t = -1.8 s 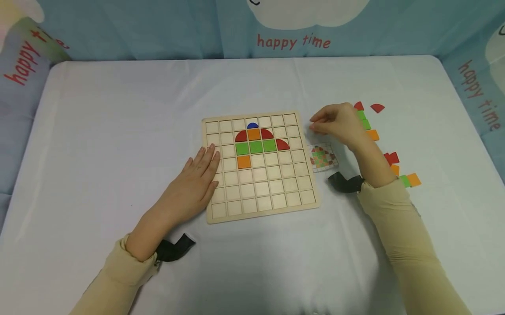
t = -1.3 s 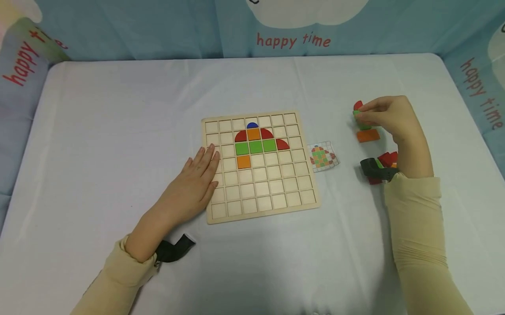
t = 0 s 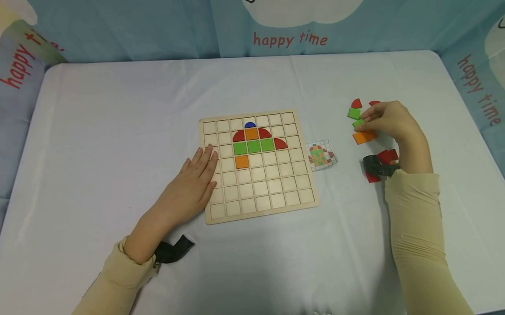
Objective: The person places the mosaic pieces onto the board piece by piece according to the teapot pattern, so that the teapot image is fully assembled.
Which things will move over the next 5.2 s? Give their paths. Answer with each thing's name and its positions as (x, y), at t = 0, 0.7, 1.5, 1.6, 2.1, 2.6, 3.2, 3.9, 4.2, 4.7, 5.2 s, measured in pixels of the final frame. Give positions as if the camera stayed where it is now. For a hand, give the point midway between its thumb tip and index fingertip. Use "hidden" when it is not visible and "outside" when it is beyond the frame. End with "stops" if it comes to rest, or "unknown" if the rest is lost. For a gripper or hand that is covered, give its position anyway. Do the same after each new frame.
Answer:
green square tile: (359, 124) (359, 120) (333, 118) (327, 120) (305, 133) (296, 140) (282, 147) (258, 157) stops
right hand: (355, 122) (355, 119) (334, 116) (328, 118) (305, 130) (295, 137) (281, 144) (257, 156) (256, 156) (260, 151) (307, 132)

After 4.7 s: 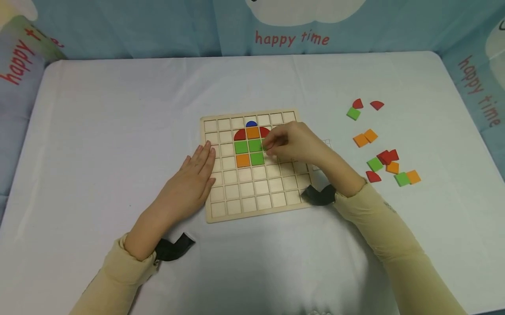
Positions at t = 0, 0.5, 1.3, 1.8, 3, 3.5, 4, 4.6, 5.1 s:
orange square tile: (370, 136) (370, 136) (370, 136) (370, 136) (367, 138) (367, 138) (370, 135) (361, 126) (339, 131)
right hand: (262, 150) (309, 132) (358, 123) (368, 124) (364, 135) (364, 138) (365, 130) (357, 122) (337, 125)

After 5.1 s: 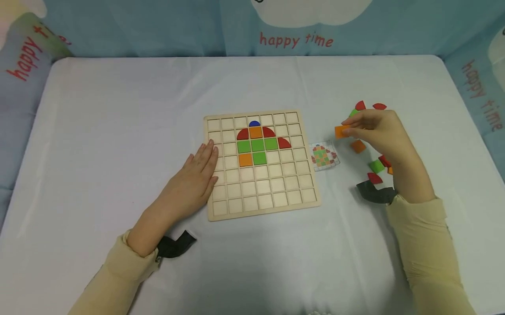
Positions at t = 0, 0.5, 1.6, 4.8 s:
orange square tile: (342, 132) (289, 144) (274, 157) (273, 156)
right hand: (339, 127) (289, 141) (274, 154) (369, 163)

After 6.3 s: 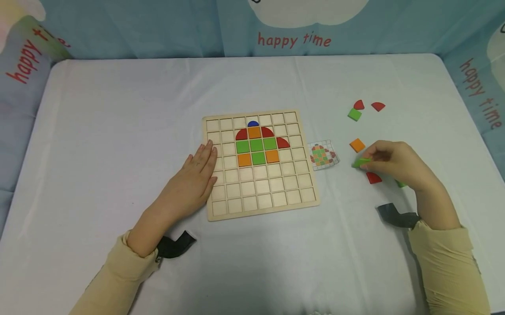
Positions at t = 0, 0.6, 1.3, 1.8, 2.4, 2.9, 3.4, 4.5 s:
green square tile: (361, 163) (348, 146) (285, 151) (260, 167) (251, 174) (249, 174) stops
right hand: (361, 164) (348, 146) (283, 150) (258, 164) (247, 172) (246, 170) (246, 169) (271, 156)

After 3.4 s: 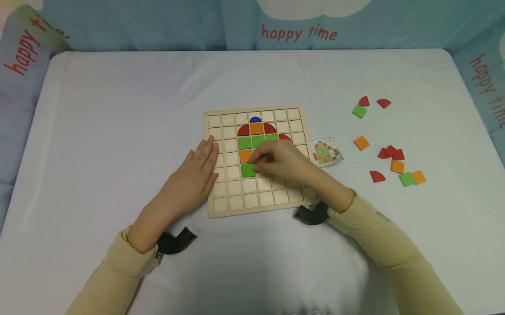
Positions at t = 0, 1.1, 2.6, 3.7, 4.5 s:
right hand: (248, 167) (273, 153) (360, 135) (353, 143) (353, 145)

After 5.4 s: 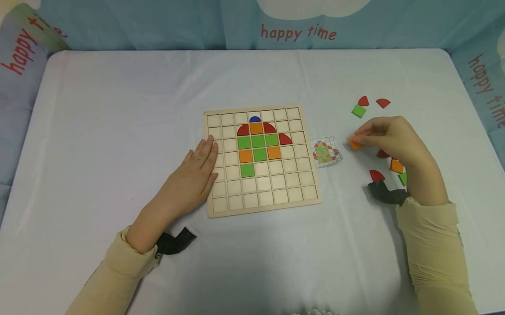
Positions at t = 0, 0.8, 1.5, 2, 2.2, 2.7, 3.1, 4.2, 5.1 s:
orange square tile: (357, 142) (317, 147) (270, 163) (266, 167) (264, 168) stops
right hand: (354, 138) (314, 144) (268, 160) (264, 165) (263, 167) (266, 168) (265, 167) (375, 141) (409, 178)

